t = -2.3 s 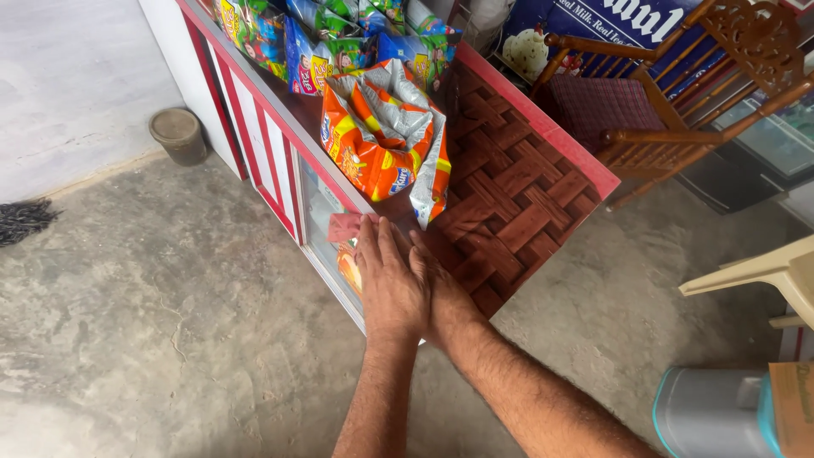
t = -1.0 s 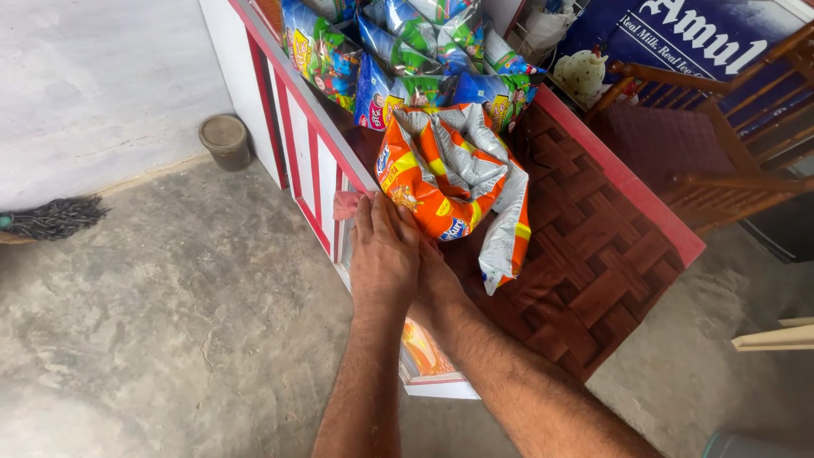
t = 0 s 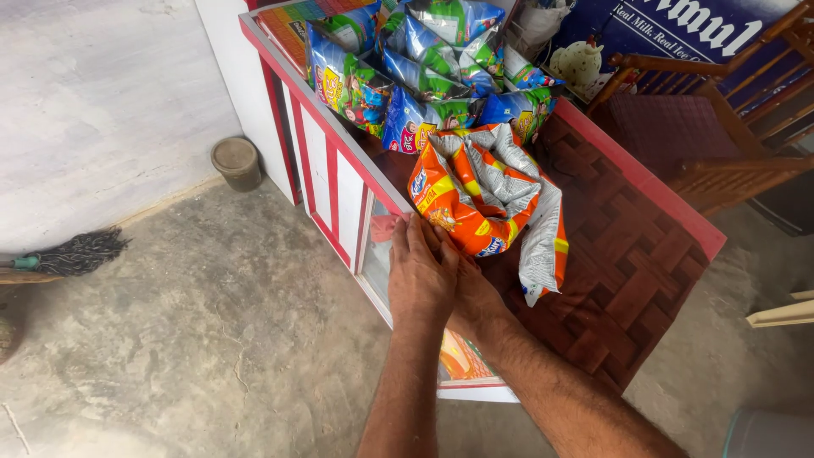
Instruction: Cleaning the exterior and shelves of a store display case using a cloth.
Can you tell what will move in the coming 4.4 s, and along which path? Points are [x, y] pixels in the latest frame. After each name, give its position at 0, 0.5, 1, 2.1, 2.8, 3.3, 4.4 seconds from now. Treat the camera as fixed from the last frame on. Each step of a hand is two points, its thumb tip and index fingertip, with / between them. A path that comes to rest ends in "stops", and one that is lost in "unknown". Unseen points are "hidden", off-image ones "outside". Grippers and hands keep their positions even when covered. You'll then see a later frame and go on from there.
pink cloth: [385, 229] [468, 272] [394, 231] outside hidden hidden hidden
left hand: [444, 239]/[411, 215] [437, 259]/[420, 251] [373, 227]/[362, 207] outside unknown
right hand: [416, 283]/[408, 239] [417, 304]/[408, 271] [384, 217]/[391, 209] outside unknown

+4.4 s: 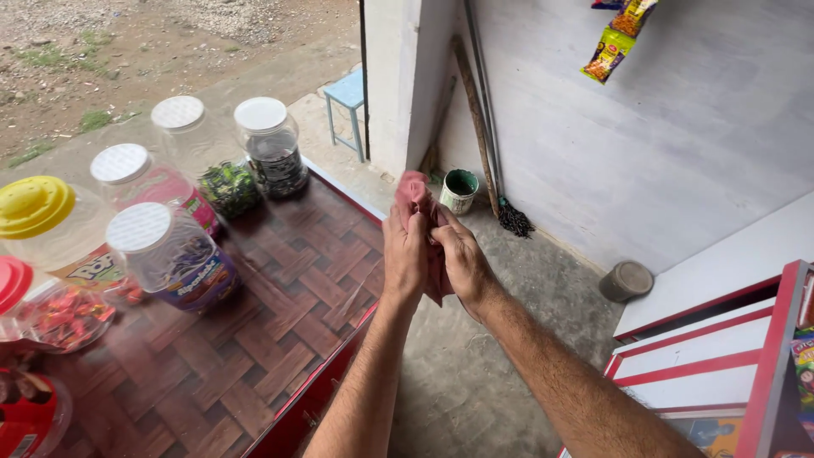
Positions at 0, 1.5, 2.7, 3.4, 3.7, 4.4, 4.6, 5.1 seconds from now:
pink cloth: [421, 219] [310, 181] [323, 142] [323, 124] [320, 122] [274, 121] [248, 131] [202, 207]
left hand: [418, 211]/[412, 194] [324, 185]/[318, 166] [308, 136]/[299, 139] [312, 120]/[307, 118] [301, 114]/[305, 124] [263, 115]/[269, 123] [238, 128]/[243, 136] [185, 203]/[177, 212]
right hand: [440, 226]/[425, 199] [330, 158]/[308, 175] [329, 119]/[321, 130] [327, 112]/[316, 113] [322, 98]/[315, 109] [257, 98]/[258, 115] [228, 105]/[232, 124] [181, 194]/[175, 209]

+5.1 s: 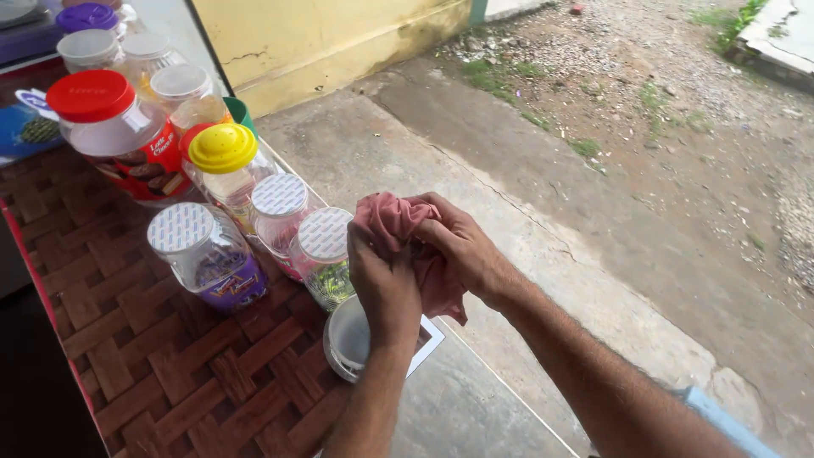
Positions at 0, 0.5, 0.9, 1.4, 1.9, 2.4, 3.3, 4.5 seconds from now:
pink cloth: [410, 246] [276, 254] [207, 248] [153, 186] [108, 189] [14, 161] outside outside
left hand: [401, 224]/[390, 218] [268, 250]/[251, 237] [173, 243]/[178, 240] [163, 203]/[138, 196] [106, 195]/[70, 186] [1, 165]/[17, 177] outside outside
right hand: [417, 214]/[400, 213] [267, 203]/[260, 215] [198, 192]/[208, 195] [161, 179]/[163, 167] [110, 175]/[111, 177] [5, 143]/[6, 135] outside outside

